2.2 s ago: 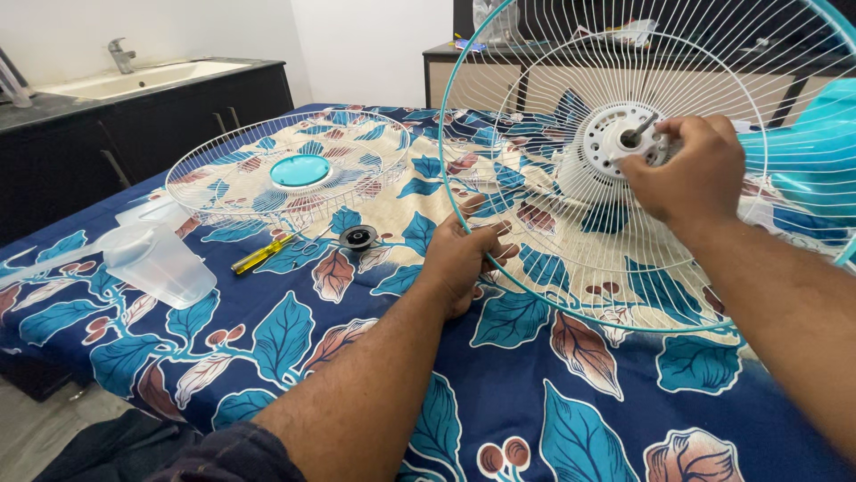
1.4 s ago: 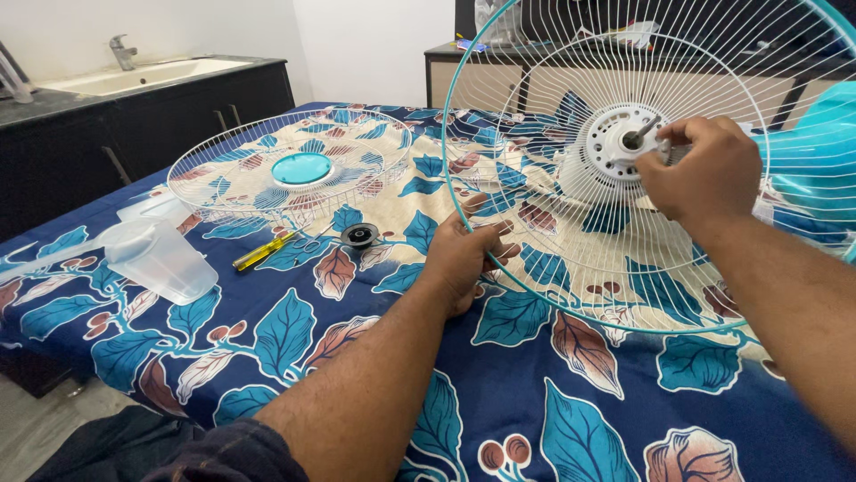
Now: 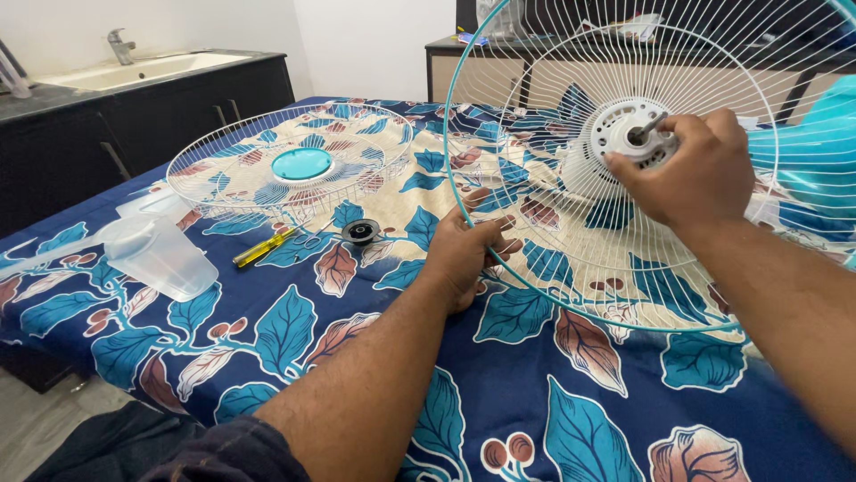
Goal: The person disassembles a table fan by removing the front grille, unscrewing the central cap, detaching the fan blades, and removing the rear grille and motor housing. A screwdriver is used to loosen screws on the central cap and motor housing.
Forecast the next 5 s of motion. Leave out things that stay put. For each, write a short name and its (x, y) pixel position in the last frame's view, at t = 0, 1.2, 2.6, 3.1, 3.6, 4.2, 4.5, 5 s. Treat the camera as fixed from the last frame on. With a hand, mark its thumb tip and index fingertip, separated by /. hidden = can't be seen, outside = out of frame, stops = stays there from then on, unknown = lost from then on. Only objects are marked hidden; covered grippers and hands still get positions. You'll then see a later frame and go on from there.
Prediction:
right hand: (622, 166)/(668, 139) (615, 163)/(663, 141) (666, 155)/(693, 112) (616, 161)/(665, 137) (638, 164)/(686, 128) (653, 162)/(676, 102) (608, 157)/(674, 152) (631, 173)/(649, 107)

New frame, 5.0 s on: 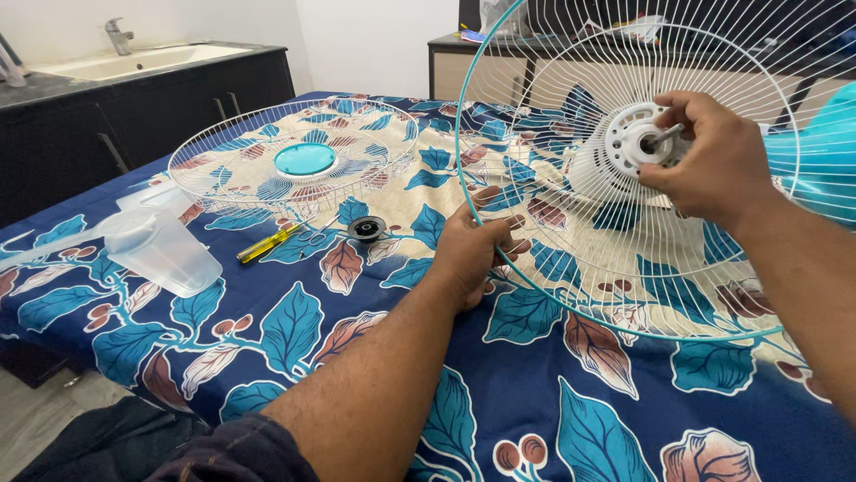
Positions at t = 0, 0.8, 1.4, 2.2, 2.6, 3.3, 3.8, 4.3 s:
left hand: (503, 239)/(494, 190) (506, 237)/(496, 192) (509, 234)/(496, 191) (499, 228)/(483, 193) (560, 194)/(538, 145) (654, 210)/(617, 160) (632, 253)/(674, 208) (491, 207)/(464, 197)
right hand: (640, 172)/(661, 106) (622, 159)/(670, 139) (636, 171)/(657, 128) outside (818, 255)/(798, 238) (819, 255)/(792, 235) (809, 255)/(792, 240) (848, 217)/outside

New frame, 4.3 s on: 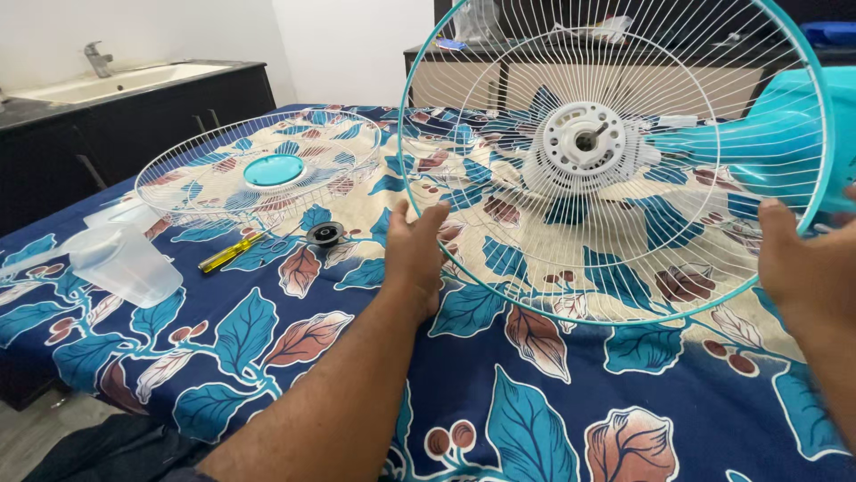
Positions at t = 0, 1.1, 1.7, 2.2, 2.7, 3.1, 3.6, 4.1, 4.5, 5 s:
teal-rimmed wire fan grille: (584, 139) (573, 134) (580, 141) (586, 148) (593, 149) (592, 151) (592, 165) (616, 132) (521, 126) (324, 132)
white plastic lock nut: (587, 142) (582, 137) (581, 138) (589, 150) hidden hidden hidden hidden hidden (677, 137)
left hand: (442, 205)/(421, 198) (462, 221)/(456, 198) (453, 221)/(455, 201) (440, 219)/(452, 202) (440, 221)/(453, 203) (437, 222)/(451, 205) (425, 226)/(440, 206) (404, 219)/(426, 199) (368, 215)/(386, 220) (251, 186)/(278, 203)
right hand: (768, 196)/(823, 180) (570, 166)/(609, 122) (584, 167)/(583, 116) (583, 179)/(590, 137) unknown

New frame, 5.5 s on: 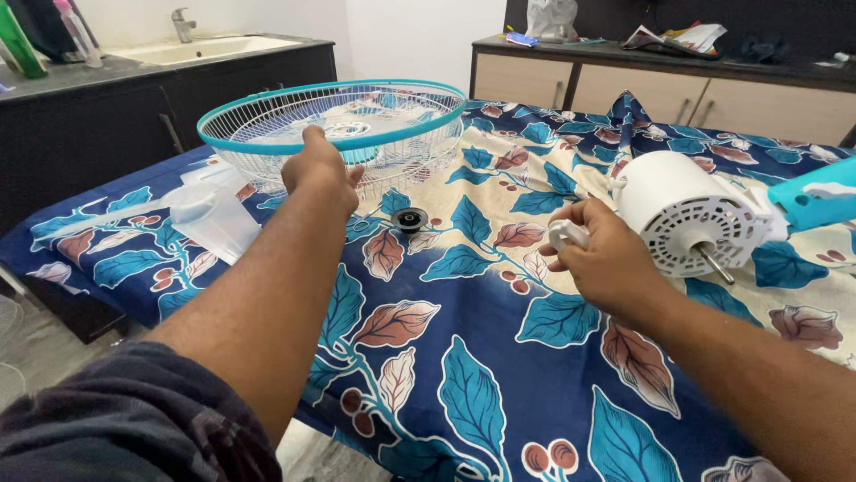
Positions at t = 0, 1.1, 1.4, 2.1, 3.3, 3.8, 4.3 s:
teal-rimmed wire fan grille: (342, 130) (344, 148) stops
white plastic lock nut: (567, 237) (515, 253) (478, 211) hidden hidden hidden hidden
yellow-handled screwdriver: (324, 235) (324, 235) (324, 235) hidden hidden (703, 236) (692, 235)
teal fan body with white motor: (827, 194) (827, 194) (827, 194) (827, 194) (827, 194) (827, 194) outside
left hand: (314, 126)/(325, 152) (503, 240)/(501, 235) (462, 197)/(465, 200) (359, 209)/(355, 208) (468, 189)/(468, 216) (730, 249)/(709, 273) (702, 256)/(700, 272)
right hand: (557, 237)/(556, 225) (527, 255)/(517, 233) (532, 251)/(530, 239) (527, 259)/(523, 252) (647, 246)/(655, 239) unknown

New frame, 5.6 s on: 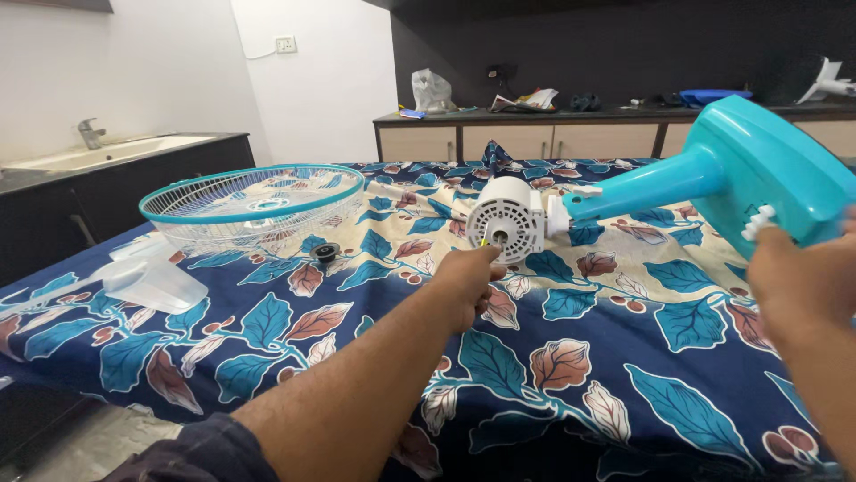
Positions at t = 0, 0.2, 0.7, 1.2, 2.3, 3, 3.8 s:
yellow-handled screwdriver: (483, 245) (516, 277) (596, 286) (598, 294) (534, 273) (534, 279) (543, 272)
left hand: (498, 249)/(503, 267) (523, 270)/(532, 274) (506, 251)/(508, 268) (512, 230)/(518, 237) (548, 301)/(514, 271) (545, 310)/(520, 277) (532, 267)/(517, 287)
right hand: (761, 221)/(778, 217) (602, 264)/(590, 267) (595, 249)/(574, 260) (591, 256)/(573, 263) (532, 254)/(525, 264) (531, 248)/(525, 266) (544, 247)/(531, 254)

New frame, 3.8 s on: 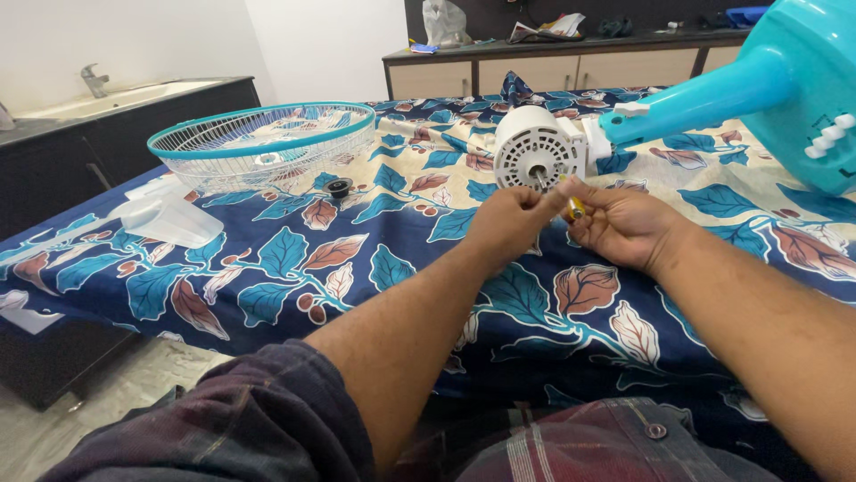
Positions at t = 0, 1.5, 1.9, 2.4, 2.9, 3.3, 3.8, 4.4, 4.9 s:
yellow-handled screwdriver: (575, 206) (569, 197) stops
left hand: (566, 197)/(547, 221) (578, 224)/(536, 228) stops
right hand: (578, 178)/(562, 187) (585, 186)/(559, 196) (585, 185)/(560, 195) (591, 188)/(565, 193) (594, 187)/(566, 196) (591, 182)/(564, 196) (583, 179)/(561, 189) stops

